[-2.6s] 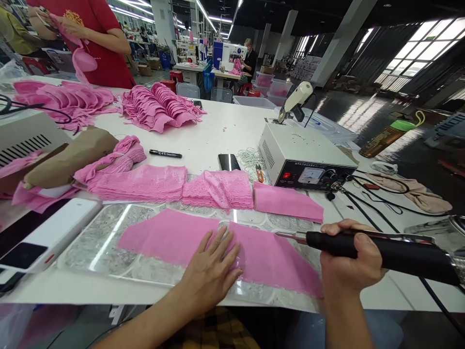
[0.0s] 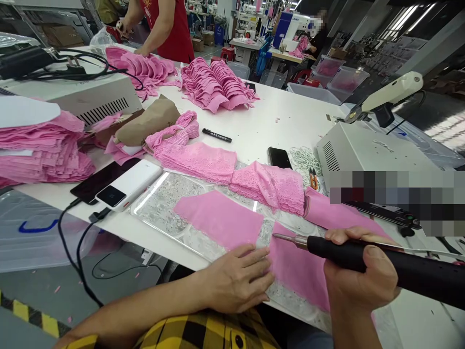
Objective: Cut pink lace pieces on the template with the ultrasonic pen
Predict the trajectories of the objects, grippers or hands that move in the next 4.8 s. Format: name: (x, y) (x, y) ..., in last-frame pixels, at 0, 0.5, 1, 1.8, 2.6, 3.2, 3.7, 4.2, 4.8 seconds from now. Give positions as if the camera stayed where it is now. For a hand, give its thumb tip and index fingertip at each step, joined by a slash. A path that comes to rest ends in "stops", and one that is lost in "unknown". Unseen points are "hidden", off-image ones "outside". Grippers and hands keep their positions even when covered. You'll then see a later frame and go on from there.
black ultrasonic pen: (381, 265) (387, 276) (388, 272) outside outside outside outside outside outside
left hand: (271, 298)/(274, 276) (270, 301)/(273, 281) (269, 300)/(274, 279) (277, 276)/(290, 266) (276, 276)/(290, 266) (275, 275)/(290, 266) (274, 275)/(290, 266) stops
right hand: (363, 252)/(362, 245) (377, 266)/(370, 253) (368, 260)/(361, 251) outside outside outside outside outside outside

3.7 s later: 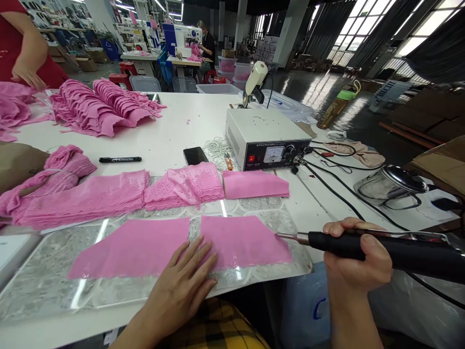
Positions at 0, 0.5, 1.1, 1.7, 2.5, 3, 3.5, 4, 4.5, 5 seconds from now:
black ultrasonic pen: (381, 250) (398, 257) (408, 268) (416, 278) hidden hidden hidden hidden hidden hidden
lined pink lace panel: (242, 241) (242, 241) (242, 241) (242, 241) (240, 238) (238, 234) (167, 251) (153, 253) (137, 241) (93, 203)
lined pink lace panel: (137, 248) (137, 248) (137, 248) (137, 248) (137, 248) (137, 248) (140, 255) (144, 261) (129, 249) (90, 207)
left hand: (209, 273)/(219, 256) (208, 273)/(219, 255) (208, 273)/(219, 255) (208, 272)/(219, 254) (280, 287)/(273, 281) (267, 238)/(265, 238) (98, 263)/(100, 264) (89, 284)/(91, 261) (72, 240)/(71, 243) (42, 215)/(31, 221)
right hand: (364, 241)/(358, 233) (373, 245)/(368, 236) (380, 252)/(378, 247) (393, 263)/(388, 254) unknown

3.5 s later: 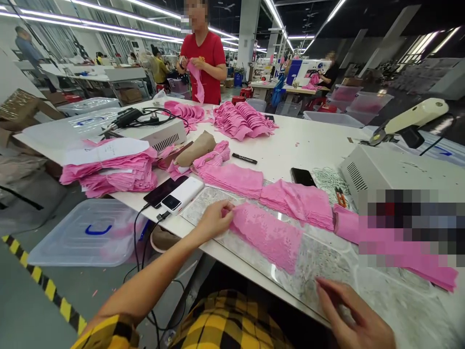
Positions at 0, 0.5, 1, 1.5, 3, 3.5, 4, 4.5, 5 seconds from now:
lined pink lace panel: (267, 236) (258, 229) (256, 215) (234, 176) stops
lined pink lace panel: (256, 226) (257, 231) (255, 217) (234, 177) hidden hidden hidden hidden hidden
sheer pink lace piece: hidden hidden hidden hidden (299, 196) (260, 230) (253, 236) (254, 237) (254, 233)
left hand: (231, 213)/(232, 215) (221, 222)/(226, 209) (224, 191)/(223, 193) (213, 170)/(208, 171) (275, 195)/(276, 197) (227, 222)/(227, 227) (238, 237)/(249, 227) (239, 223)/(247, 216) (264, 198)/(265, 196)
right hand: (310, 288)/(308, 279) (276, 265)/(274, 255) (282, 212)/(287, 223) (263, 173)/(261, 174) (317, 211)/(317, 207) (285, 241)/(283, 246) (271, 237)/(265, 229) (273, 201)/(272, 200) (267, 196)/(272, 200)

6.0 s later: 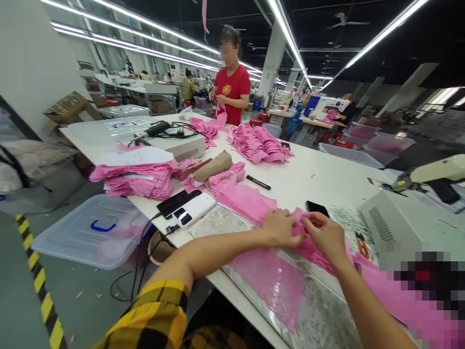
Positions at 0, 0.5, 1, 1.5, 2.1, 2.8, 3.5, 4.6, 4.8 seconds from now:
sheer pink lace piece: (305, 231) (378, 231) outside outside outside outside outside hidden hidden
plain pink lining piece: hidden hidden hidden (422, 302) (428, 306) (436, 310) outside (390, 334) (392, 334)
plain pink lining piece: hidden hidden hidden hidden hidden hidden (379, 348) (355, 321) (356, 321)
left hand: (304, 236)/(294, 228) (335, 236)/(336, 231) (321, 316)/(331, 327) (379, 286)/(376, 277) (379, 286)/(376, 276) (398, 290)/(394, 284) (354, 326)/(356, 334) outside outside
right hand: (301, 215)/(301, 219) (416, 237)/(414, 238) outside (452, 323)/(440, 319) (421, 314)/(411, 305) (428, 314)/(412, 303) outside outside outside

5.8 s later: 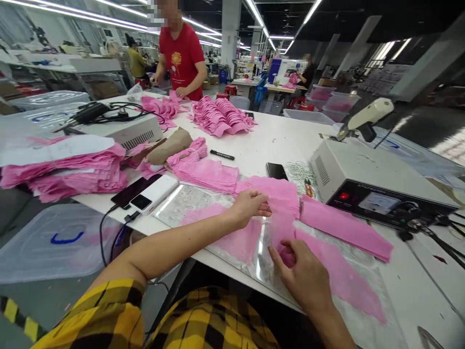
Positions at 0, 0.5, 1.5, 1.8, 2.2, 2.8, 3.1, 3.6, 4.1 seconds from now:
plain pink lining piece: (280, 221) (229, 222) (229, 220) (226, 226) (228, 230) (223, 221) stops
plain pink lining piece: (338, 271) (338, 271) (338, 271) (338, 271) (338, 271) (314, 259) (311, 257) (305, 252) (309, 256)
left hand: (273, 196)/(265, 200) (215, 207)/(209, 214) (211, 217)/(208, 223) (199, 222)/(200, 228) (218, 244)/(227, 229) (221, 244)/(232, 237) (271, 249)/(288, 251) (291, 250)/(294, 249) (282, 256)/(286, 252)
right hand: (276, 248)/(284, 245) (252, 244)/(257, 239) (260, 239)/(259, 243) (255, 250)/(253, 256) (262, 227)/(256, 228) (307, 243)/(301, 238) (342, 273)/(335, 264) (327, 257)/(320, 248) (365, 277)/(359, 280)

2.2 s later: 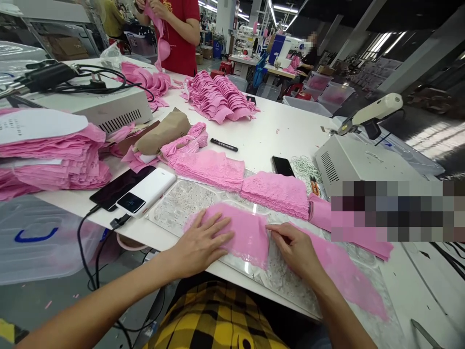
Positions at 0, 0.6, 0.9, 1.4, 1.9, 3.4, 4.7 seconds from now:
plain pink lining piece: (236, 233) (229, 223) stops
plain pink lining piece: (341, 271) (321, 258) (318, 257) (314, 253) (317, 256) (323, 256) (328, 259)
left hand: (227, 250)/(235, 233) (231, 250)/(241, 241) (285, 254)/(302, 256) (307, 256)/(306, 253) (295, 261)/(297, 255) (346, 288)/(358, 285) unknown
right hand: (274, 230)/(265, 230) (321, 248)/(313, 241) (355, 278)/(345, 267) (340, 261)/(332, 251) (373, 279)/(365, 280) (396, 310)/(390, 295) (413, 325)/(390, 303)

